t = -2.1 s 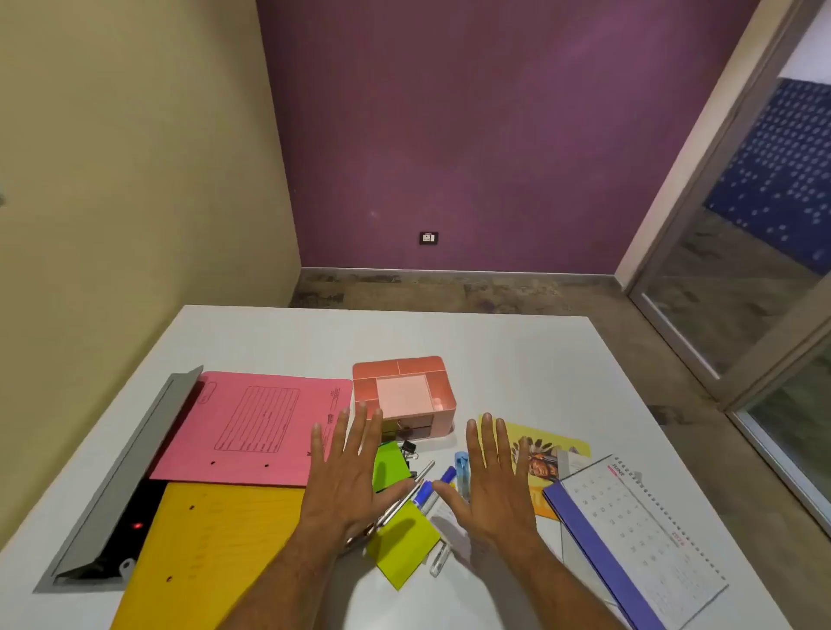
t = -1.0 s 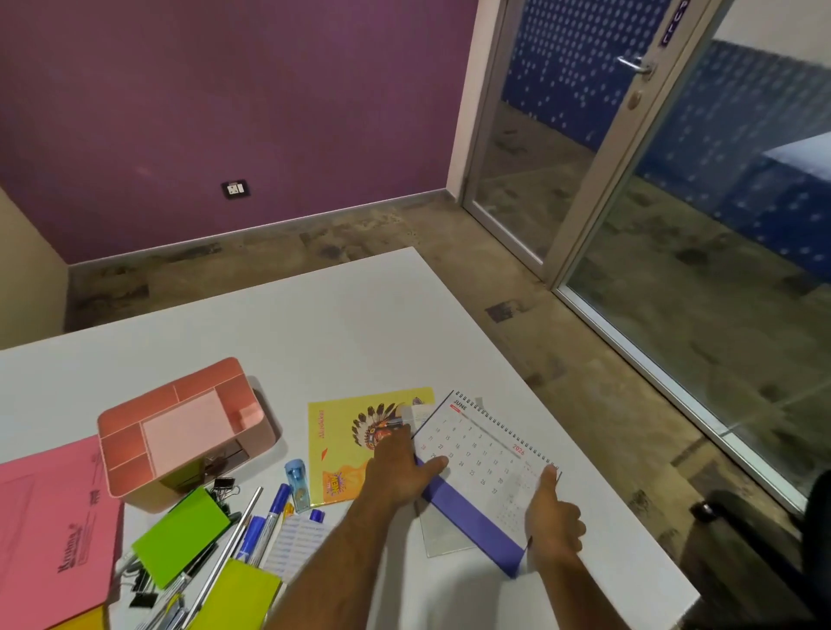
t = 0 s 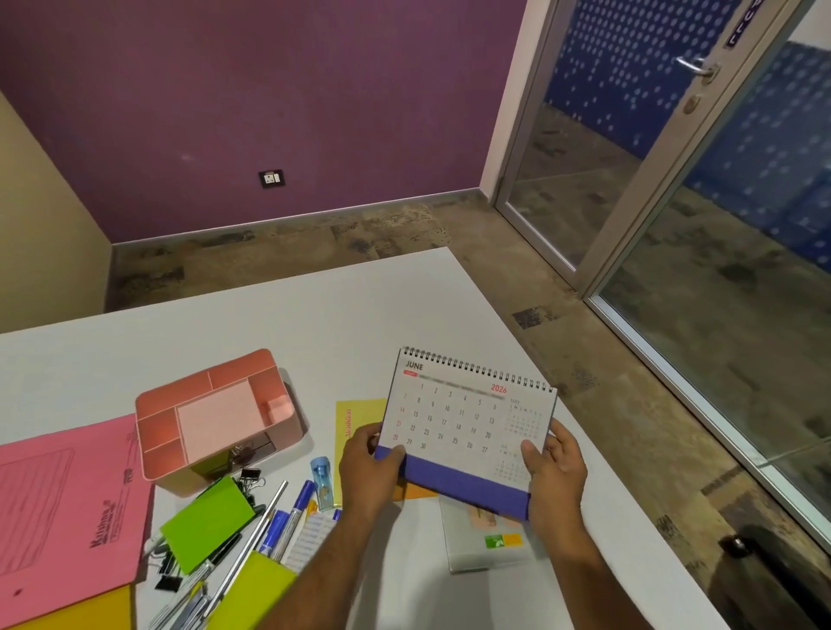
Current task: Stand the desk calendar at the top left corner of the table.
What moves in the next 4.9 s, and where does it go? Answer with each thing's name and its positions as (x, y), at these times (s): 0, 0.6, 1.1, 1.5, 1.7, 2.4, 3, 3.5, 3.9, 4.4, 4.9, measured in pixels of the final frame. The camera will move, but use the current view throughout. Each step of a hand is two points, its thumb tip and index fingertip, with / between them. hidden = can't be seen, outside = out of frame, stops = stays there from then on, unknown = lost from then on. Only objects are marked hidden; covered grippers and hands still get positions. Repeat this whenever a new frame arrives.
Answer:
spiral desk calendar: (465, 430) (414, 354) (435, 391) (460, 411) (454, 412) (438, 420) (444, 425) (405, 411) (110, 367) outside outside
left hand: (399, 445)/(383, 425) (468, 398)/(432, 370) (415, 405)/(416, 383) (391, 411)/(403, 392) (376, 414)/(388, 393) (361, 422)/(360, 418) (363, 429)/(371, 424) (314, 423)/(320, 409) (27, 399)/(32, 384) outside outside
right hand: (521, 441)/(534, 426) (443, 403)/(435, 393) (443, 439)/(431, 425) (488, 409)/(526, 385) (510, 412)/(525, 394) (500, 425)/(516, 419) (499, 436)/(502, 431) (479, 420)/(481, 414) (289, 350)/(292, 333) outside outside

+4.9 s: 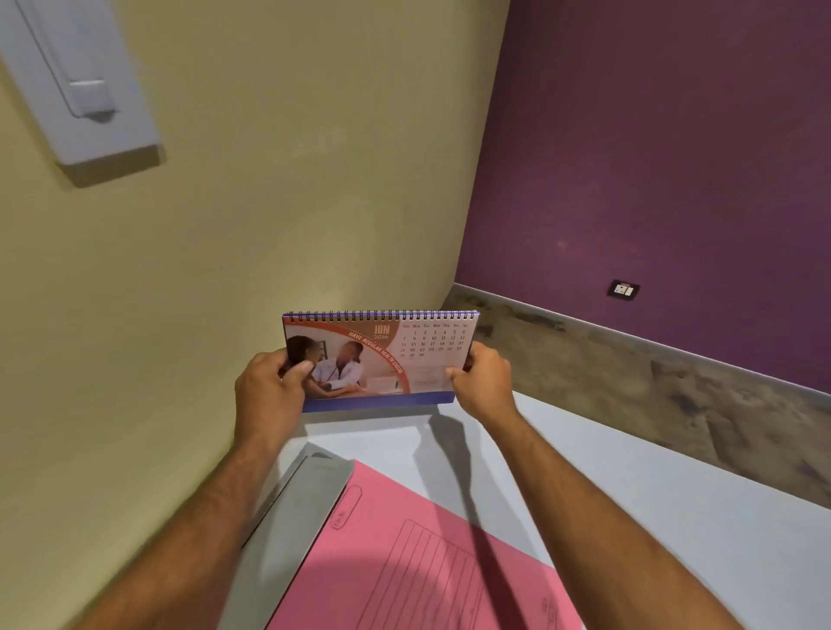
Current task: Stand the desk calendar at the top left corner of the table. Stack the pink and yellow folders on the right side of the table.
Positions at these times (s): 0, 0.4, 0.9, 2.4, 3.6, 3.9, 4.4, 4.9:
spiral desk calendar: (379, 360) (364, 366) (363, 365) (359, 354) stops
pink folder: (415, 565) (415, 565) (415, 565) (415, 565) (429, 590) outside outside outside
left hand: (300, 362)/(300, 359) (294, 377)/(294, 371) (304, 365)/(282, 371) outside outside outside outside outside
right hand: (456, 373)/(454, 354) (432, 375)/(431, 355) (443, 373)/(457, 352) outside outside outside outside outside

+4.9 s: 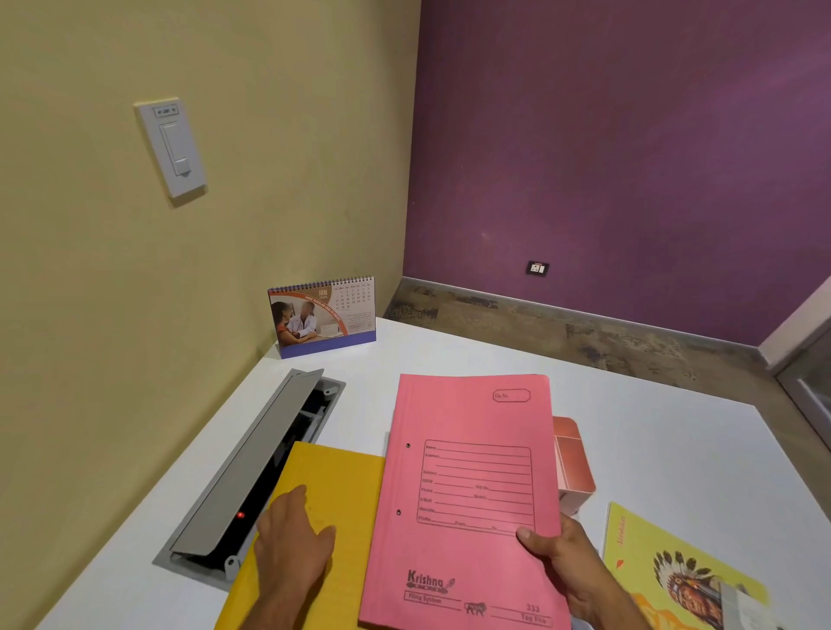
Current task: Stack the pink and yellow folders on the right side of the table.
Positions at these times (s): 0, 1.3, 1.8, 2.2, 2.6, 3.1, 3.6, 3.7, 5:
pink folder: (470, 500) (421, 510) (419, 505) (453, 507) (533, 527) (800, 532) (823, 444) (798, 430) (735, 409)
yellow folder: (331, 520) (294, 491) (317, 457) (352, 436) (410, 437) (607, 453) (662, 407) (651, 404) (601, 403)
left hand: (334, 530)/(298, 492) (295, 465)/(301, 454) (346, 463)/(348, 451) (368, 470)/(372, 447) (420, 481)/(421, 454) (600, 518)/(586, 481) (661, 449)/(650, 433) (648, 441)/(632, 426) (597, 435)/(575, 426)
right hand: (513, 546)/(510, 516) (469, 578)/(467, 531) (473, 582)/(465, 530) (509, 595)/(492, 539) (574, 621)/(551, 562) (765, 613)/(733, 569) (781, 505)/(769, 488) (762, 493)/(753, 476) (696, 474)/(711, 475)

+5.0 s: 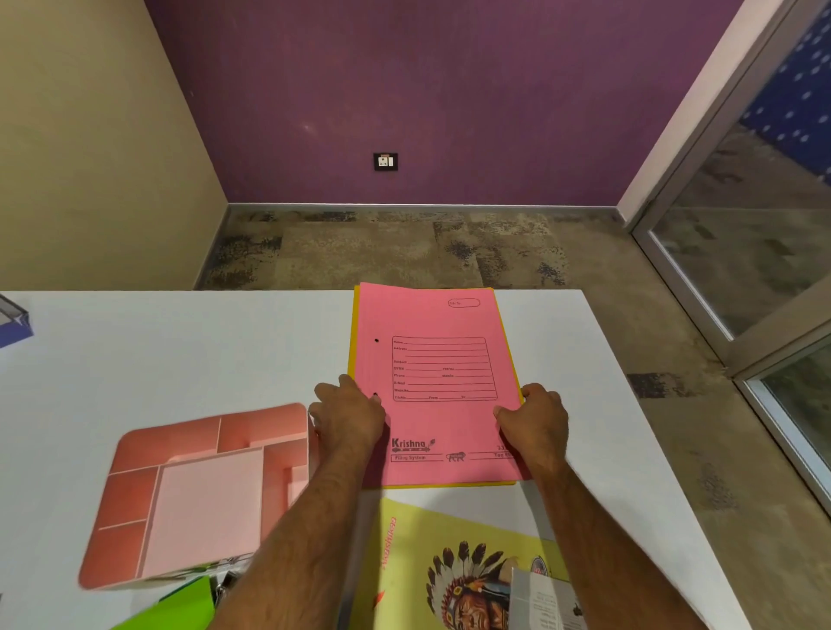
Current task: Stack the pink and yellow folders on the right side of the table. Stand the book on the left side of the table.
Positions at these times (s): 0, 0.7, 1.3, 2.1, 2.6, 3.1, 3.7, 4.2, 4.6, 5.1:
pink folder: (439, 381) (437, 431) outside stops
gray notebook with motorbike cover: (545, 604) (545, 604) outside outside outside outside (399, 577) (380, 537) (380, 585) (402, 554)
yellow notebook with headdress cover: (461, 574) (461, 574) (461, 574) (461, 574) (461, 574) (476, 610) outside (552, 629) (584, 565) (471, 590)
left hand: (374, 394)/(348, 388) (406, 410)/(383, 375) outside/(479, 618) outside outside outside/(409, 594) (329, 568)/(320, 538) (300, 559)/(295, 514) (317, 589)/(315, 544) outside/(435, 623)
right hand: (500, 409)/(519, 402) (533, 428)/(566, 417) outside outside outside outside outside outside outside outside

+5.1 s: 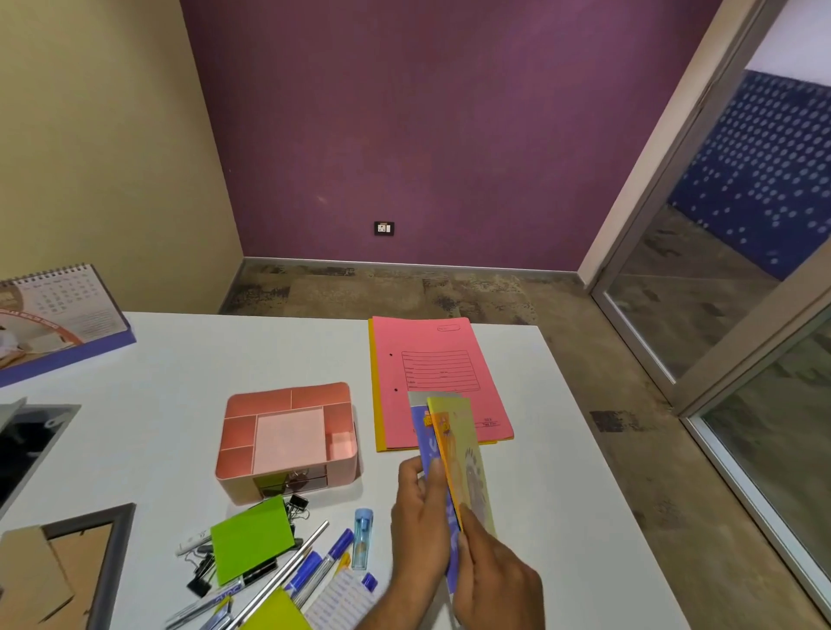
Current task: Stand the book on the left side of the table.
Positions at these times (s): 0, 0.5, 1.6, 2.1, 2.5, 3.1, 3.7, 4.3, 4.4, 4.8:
gray notebook with motorbike cover: (425, 435) (436, 457) (502, 479) hidden hidden hidden hidden hidden hidden hidden
yellow notebook with headdress cover: (461, 468) (496, 515) (494, 513) (372, 377) (203, 340) (180, 359) (190, 372) stops
left hand: (446, 462)/(443, 464) (465, 507)/(454, 469) (419, 536)/(425, 513) (283, 408)/(297, 375) (115, 360)/(129, 345) (115, 363)/(123, 359) (127, 376)/(126, 374) (111, 372)/(93, 361) (101, 383)/(80, 373) (44, 477)/(23, 479)
right hand: (468, 528)/(457, 512) (499, 531)/(541, 482) (494, 551)/(506, 524) (384, 446)/(389, 405) (224, 381)/(225, 360) (194, 380)/(204, 375) (192, 394)/(220, 380) (168, 373)/(206, 355) (159, 383)/(197, 364) (122, 494)/(156, 488)

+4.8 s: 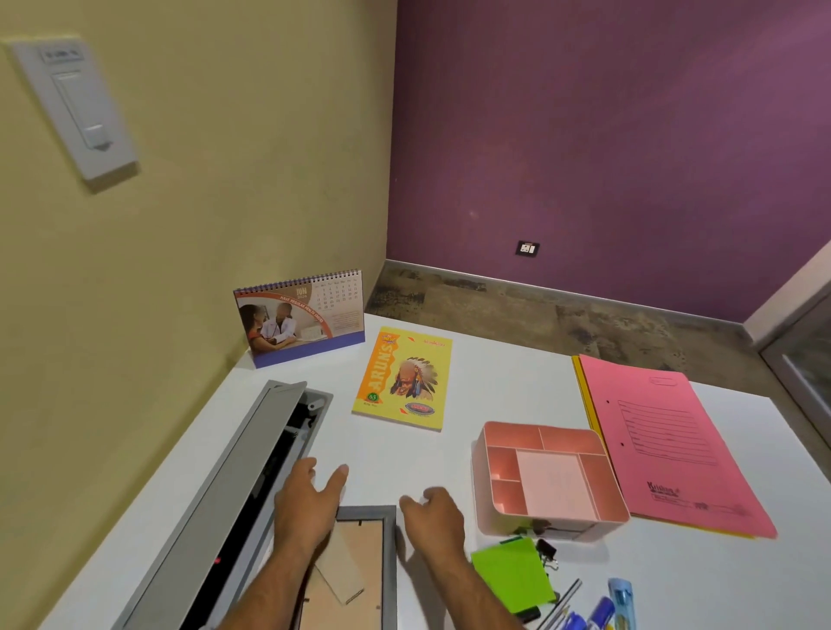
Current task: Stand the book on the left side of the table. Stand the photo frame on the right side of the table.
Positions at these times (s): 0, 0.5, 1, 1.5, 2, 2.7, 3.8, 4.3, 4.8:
black photo frame: (351, 572) (349, 587) (382, 575) (479, 562) (559, 569) (653, 601) outside (821, 418) (808, 412)
left hand: (344, 466)/(316, 460) (323, 529)/(291, 543) (322, 519)/(328, 541) (417, 586)/(438, 546) (521, 581)/(525, 561) (603, 570)/(615, 581) outside/(755, 599) (758, 605)/(752, 577) (757, 602)/(746, 575)
right hand: (405, 501)/(420, 498) (377, 585)/(383, 599) (422, 581)/(429, 549) (529, 573)/(523, 556) (614, 557)/(576, 548) outside/(652, 587) outside (815, 435)/(823, 423) (803, 429)/(806, 420)

